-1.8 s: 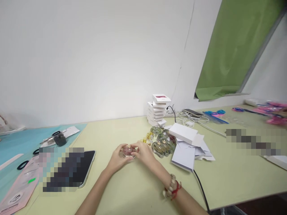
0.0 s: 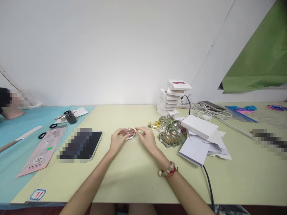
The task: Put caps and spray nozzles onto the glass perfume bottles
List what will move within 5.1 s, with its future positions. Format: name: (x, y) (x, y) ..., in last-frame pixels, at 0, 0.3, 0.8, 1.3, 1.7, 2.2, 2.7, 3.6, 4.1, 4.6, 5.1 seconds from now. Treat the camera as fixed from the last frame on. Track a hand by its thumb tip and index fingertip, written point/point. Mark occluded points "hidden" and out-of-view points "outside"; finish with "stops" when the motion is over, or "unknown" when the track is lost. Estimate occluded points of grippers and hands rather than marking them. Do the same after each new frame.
pink glass perfume bottle: (129, 134) (136, 139) (135, 137) (136, 137) (135, 138) (132, 135) (132, 135) (138, 140) (137, 140) (133, 135) (125, 129)
gold bottle cap: hidden hidden hidden hidden hidden hidden hidden (140, 128) (138, 132) (134, 129) (125, 123)
left hand: (131, 135)/(128, 130) (136, 139)/(136, 134) (135, 139)/(136, 134) (135, 139)/(135, 133) (135, 139)/(135, 133) (132, 136)/(130, 128) (133, 137)/(129, 127) (137, 140)/(138, 136) (138, 140)/(138, 137) (133, 140)/(131, 132) (122, 134)/(118, 126)
right hand: (138, 132)/(135, 130) (137, 129)/(134, 126) (135, 133)/(134, 131) (134, 133)/(135, 130) (133, 133)/(134, 130) (145, 129)/(146, 122) (143, 133)/(143, 126) (145, 124)/(139, 123) (135, 130)/(136, 130) (132, 137)/(134, 129) (168, 122)/(166, 114)

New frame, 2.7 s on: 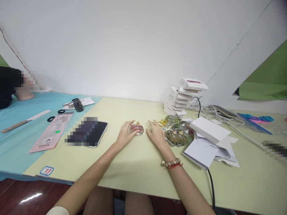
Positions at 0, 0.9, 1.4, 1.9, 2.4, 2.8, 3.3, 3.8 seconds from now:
pink glass perfume bottle: (137, 130) (143, 136) (142, 135) (139, 130) (131, 123) stops
gold spray nozzle: (138, 124) (144, 129) hidden hidden hidden hidden hidden hidden
gold bottle cap: hidden (148, 123) (144, 127) (140, 124) (132, 117) stops
white box with magenta label: (194, 84) (194, 84) (194, 84) (194, 84) (194, 84) (194, 84) (193, 83) (143, 123)
left hand: (139, 131)/(136, 122) (143, 135)/(144, 131) (144, 135)/(144, 132) (138, 134)/(136, 126) (127, 128)/(124, 119) (128, 128)/(125, 121) (126, 123)/(123, 116) (122, 121)/(119, 115)
right hand: (148, 129)/(149, 122) (153, 120)/(147, 119) (142, 125)/(142, 125) (137, 132)/(140, 124) (178, 121)/(178, 113) (210, 129)/(221, 124) (185, 87)/(207, 78) (154, 115)/(151, 104)

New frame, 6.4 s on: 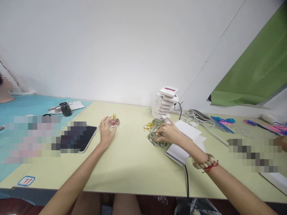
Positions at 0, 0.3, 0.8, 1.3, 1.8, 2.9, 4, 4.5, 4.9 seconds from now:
green glass perfume bottle: (157, 139) (144, 135) (122, 133) (123, 134) (123, 134) (127, 137) stops
gold spray nozzle: hidden hidden hidden hidden (140, 130) (142, 130) (137, 128) (133, 128) (132, 129)
left hand: (115, 126)/(111, 118) (132, 142)/(131, 128) (126, 136)/(123, 131) (126, 135)/(124, 133) (127, 138)/(124, 132) (130, 139)/(128, 134) (130, 139)/(131, 132) (130, 138)/(130, 135) (130, 138)/(131, 134)
right hand: (157, 140)/(157, 135) (144, 135)/(141, 131) (137, 135)/(138, 130) (140, 135)/(141, 129) (141, 134)/(139, 129) (142, 132)/(142, 126) (139, 126)/(136, 125) (135, 128)/(133, 126) (134, 129)/(131, 128)

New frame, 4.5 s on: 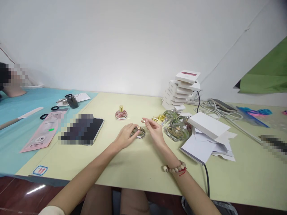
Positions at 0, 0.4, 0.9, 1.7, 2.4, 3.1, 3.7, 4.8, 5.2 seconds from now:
gold spray nozzle: (143, 121) (142, 122) (140, 125) stops
right hand: (146, 121)/(143, 119) (144, 122)/(141, 121) (140, 127)/(139, 124) (138, 127)/(138, 125) (140, 129)/(139, 125) (140, 128)/(138, 124) (140, 128)/(137, 125) (139, 130)/(138, 123) (140, 129)/(139, 119)

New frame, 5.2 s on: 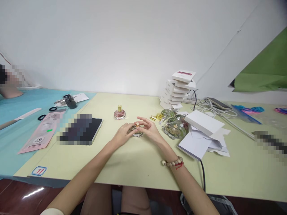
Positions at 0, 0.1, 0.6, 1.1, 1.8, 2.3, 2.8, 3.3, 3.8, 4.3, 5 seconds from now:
green glass perfume bottle: (136, 131) (136, 131) (136, 131) (136, 131) (137, 131) (137, 131) (137, 131) (136, 131) (136, 131) (133, 126) (120, 115)
gold bottle cap: hidden hidden (153, 118) (153, 118) (153, 118) (148, 121) (145, 120) (137, 124) (138, 125) (134, 120) (119, 109)
left hand: (137, 131)/(138, 125) (137, 130)/(137, 125) (137, 131)/(136, 126) (137, 131)/(136, 126) (137, 131)/(136, 128) (137, 131)/(136, 127) (138, 131)/(137, 127) (138, 131)/(138, 127) (138, 131)/(137, 128) (133, 129)/(131, 122) (123, 120)/(114, 109)
right hand: (138, 128)/(137, 118) (138, 129)/(137, 118) (138, 127)/(136, 121) (138, 126)/(136, 122) (148, 124)/(149, 118) (148, 124)/(147, 119) (149, 118)/(144, 119) (138, 125)/(137, 123) (138, 126)/(137, 124) (137, 129)/(137, 120) (138, 132)/(134, 125)

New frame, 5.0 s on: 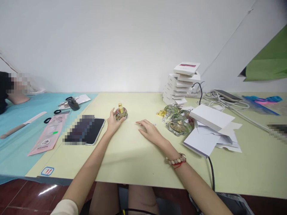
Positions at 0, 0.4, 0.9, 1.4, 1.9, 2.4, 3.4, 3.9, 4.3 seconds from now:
green glass perfume bottle: (176, 126) (176, 126) (175, 125) (151, 119) (136, 124) (132, 123) (135, 125) stops
gold spray nozzle: (155, 125) (155, 125) (155, 125) (155, 125) (155, 125) (155, 125) (154, 121) (152, 122) (147, 124)
gold bottle cap: (121, 107) (114, 108) stops
left hand: (125, 119)/(116, 109) (120, 116)/(106, 107) (126, 120)/(125, 110) (131, 124)/(134, 118) (137, 129)/(134, 118) (135, 126)/(131, 121) (136, 128)/(134, 122) stops
right hand: (141, 130)/(137, 123) (150, 122)/(147, 116) (167, 122)/(163, 113) (150, 121)/(150, 110) (138, 130)/(138, 117) (148, 128)/(149, 122) (150, 123)/(151, 114) (147, 124)/(146, 118) (144, 127)/(144, 117)

